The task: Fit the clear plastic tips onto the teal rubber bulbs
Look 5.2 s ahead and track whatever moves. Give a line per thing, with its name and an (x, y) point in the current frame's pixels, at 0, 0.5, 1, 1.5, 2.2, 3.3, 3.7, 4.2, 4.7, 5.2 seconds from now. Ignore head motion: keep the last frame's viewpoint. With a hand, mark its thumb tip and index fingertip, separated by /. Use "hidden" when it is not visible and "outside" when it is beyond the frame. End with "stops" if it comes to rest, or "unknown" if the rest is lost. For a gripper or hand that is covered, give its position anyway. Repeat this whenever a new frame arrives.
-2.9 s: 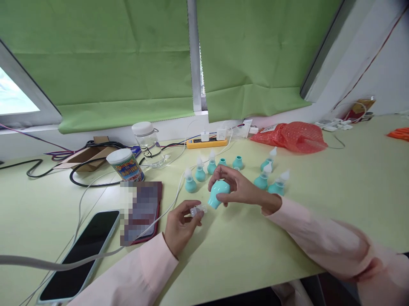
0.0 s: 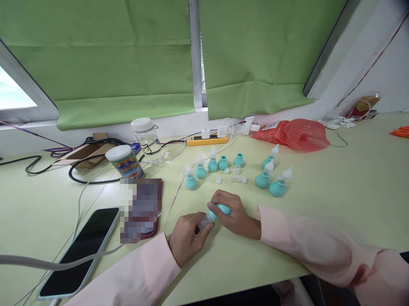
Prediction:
teal rubber bulb: (220, 211) (216, 214) (218, 217) (211, 217) (211, 224) (192, 218) (192, 220) (191, 224) (189, 200) (191, 199)
clear plastic connector tube: (204, 223) (208, 219) (200, 217) (193, 215) (196, 224) (202, 212) (204, 213) (203, 215) (190, 195) (190, 195)
white pointed tip: (219, 180) (219, 180) (219, 180) (219, 180) (219, 180) (209, 205) (213, 208) (211, 210) (190, 186) (189, 187)
left hand: (213, 224)/(208, 230) (205, 220)/(206, 213) (205, 221)/(209, 212) (198, 201)/(197, 212) (195, 205)/(196, 213) (209, 217)/(206, 208) (209, 218)/(210, 215) (206, 220)/(210, 210) (194, 202)/(188, 182) (193, 204)/(183, 185)
right hand: (211, 205)/(212, 212) (206, 203)/(213, 217) (205, 203)/(212, 219) (207, 223)/(206, 209) (203, 235)/(205, 229) (216, 203)/(212, 202) (217, 216)/(208, 208) (214, 220)/(207, 212) (187, 190)/(191, 190) (234, 172)/(232, 170)

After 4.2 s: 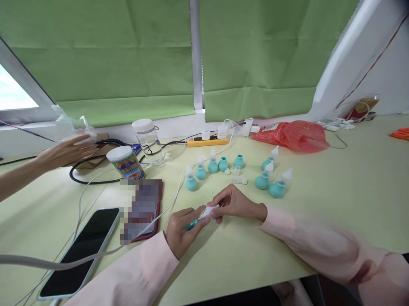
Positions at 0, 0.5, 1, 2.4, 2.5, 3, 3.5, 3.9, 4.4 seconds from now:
teal rubber bulb: (191, 224) (190, 201) stops
clear plastic connector tube: (203, 216) (191, 195) stops
white pointed tip: (212, 211) (191, 187) stops
clear plastic connector tube: (237, 171) (237, 171) hidden (203, 210) stops
left hand: (207, 221)/(210, 210) (195, 203)/(188, 183) (194, 204)/(183, 186) (208, 213)/(207, 206) (208, 213)/(207, 206) (205, 213)/(203, 207) (207, 216)/(206, 210) (206, 213)/(204, 207) (204, 213)/(203, 203)
right hand: (214, 221)/(207, 213) (188, 190)/(191, 191) (235, 173)/(232, 171) (210, 205)/(205, 205) (209, 208)/(204, 208) (209, 212)/(201, 203) (209, 214)/(205, 210) (209, 212)/(204, 209) (210, 220)/(203, 205)

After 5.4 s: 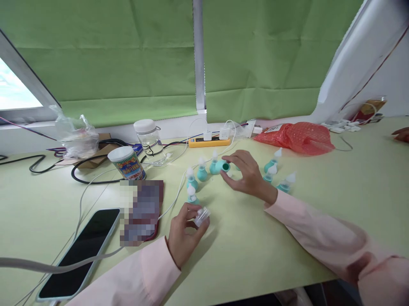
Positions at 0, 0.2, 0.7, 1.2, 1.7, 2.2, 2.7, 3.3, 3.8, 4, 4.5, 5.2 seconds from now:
teal rubber bulb: (223, 167) (218, 211) (217, 227) (214, 225) (211, 226) (217, 232) (212, 222) (204, 225) (196, 226) (197, 223) (197, 224) (195, 226)
clear plastic connector tube: (202, 217) (193, 212) (196, 220) (196, 224) (200, 225) (202, 232) (193, 214) (205, 211) (203, 213) (204, 211) (205, 212) (205, 215)
white pointed tip: (247, 184) (247, 184) (247, 184) (247, 184) (247, 184) (247, 184) (247, 184) (247, 184) (247, 184) (247, 184) (247, 184) (234, 191)
clear plastic connector tube: (238, 183) (238, 183) (238, 183) (238, 183) (238, 183) (238, 183) (238, 183) (238, 183) (238, 183) (238, 183) (229, 181) hidden
white pointed tip: (230, 174) (230, 174) (230, 174) (230, 174) (230, 174) (230, 174) (230, 174) (229, 175) (217, 189) stops
left hand: (209, 219)/(201, 211) (198, 214)/(192, 208) (200, 224)/(200, 217) (202, 216)/(193, 233) (195, 214)/(189, 234) (200, 217)/(191, 239) (202, 218)/(198, 219) (208, 219)/(209, 211) (206, 219)/(207, 213) (207, 217)/(209, 213) (208, 218)/(210, 214) (210, 221)/(210, 221)
right hand: (225, 172)/(222, 162) (218, 212)/(210, 199) (209, 231)/(213, 231) (211, 229)/(220, 232) (210, 231)/(216, 230) (211, 249)/(217, 244) (205, 228)/(206, 220) (232, 172)/(230, 175) (216, 181)/(217, 179) (231, 175)/(228, 170) (236, 184)/(228, 179) (241, 193)/(235, 192)

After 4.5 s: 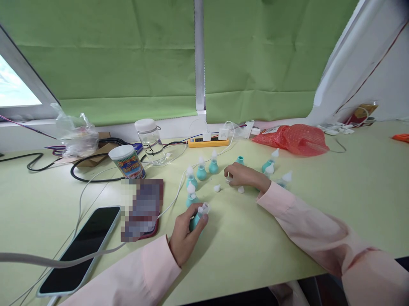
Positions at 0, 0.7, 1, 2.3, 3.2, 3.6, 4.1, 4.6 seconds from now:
teal rubber bulb: (196, 221) (194, 224) (193, 227) (224, 183) (226, 170) stops
clear plastic connector tube: (204, 210) (205, 213) (205, 216) (228, 169) (227, 164) stops
white pointed tip: (241, 189) (233, 190) (214, 209) (232, 159) (228, 158) stops
clear plastic connector tube: (228, 179) hidden hidden hidden hidden hidden hidden (231, 189)
left hand: (207, 215)/(209, 211) (210, 218)/(209, 218) (210, 221)/(210, 222) (202, 226)/(203, 202) (206, 227)/(214, 226) (206, 226)/(214, 228) stops
right hand: (234, 183)/(227, 178) (239, 191)/(234, 191) (223, 215)/(214, 212) (231, 161)/(230, 164) (206, 185)/(209, 182) (208, 184)/(209, 186) (209, 182)/(211, 186) (232, 182)/(226, 182)

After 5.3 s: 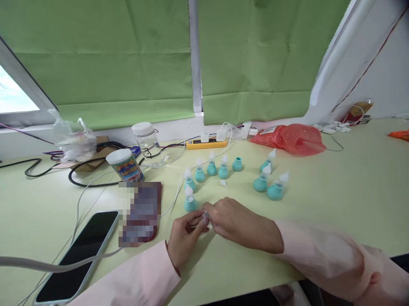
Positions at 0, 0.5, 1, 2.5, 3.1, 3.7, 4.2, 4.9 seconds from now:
teal rubber bulb: (237, 165) (237, 165) (237, 165) (237, 165) (237, 165) (237, 165) (237, 165) (219, 205)

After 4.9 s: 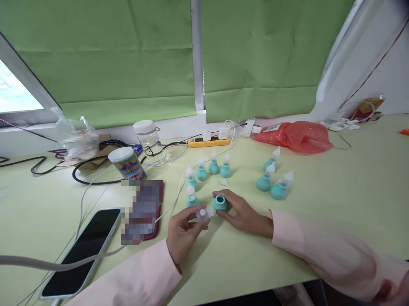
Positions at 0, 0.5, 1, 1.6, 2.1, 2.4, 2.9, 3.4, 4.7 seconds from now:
teal rubber bulb: (220, 203) (225, 221) (225, 217) (222, 222) (224, 225) (229, 237) (224, 216) (225, 221) (197, 234)
clear plastic connector tube: (206, 213) (213, 224) (209, 219) (212, 223) (213, 227) (222, 243) (207, 216) (209, 221) (209, 219)
white pointed tip: (225, 182) (225, 182) (225, 182) (225, 182) (225, 182) (225, 182) (225, 182) (225, 182) (218, 200)
left hand: (209, 220)/(207, 209) (218, 228)/(216, 222) (213, 224)/(211, 218) (218, 228)/(215, 221) (218, 233)/(219, 226) (217, 245)/(229, 237) (212, 222)/(211, 215) (215, 230)/(215, 221) (217, 228)/(210, 220)
right hand: (220, 212)/(212, 196) (226, 218)/(220, 215) (221, 220)/(217, 217) (224, 221)/(220, 218) (225, 226)/(224, 225) (228, 243)/(233, 242) (221, 220)/(216, 214) (223, 236)/(217, 225) (218, 204)/(212, 199)

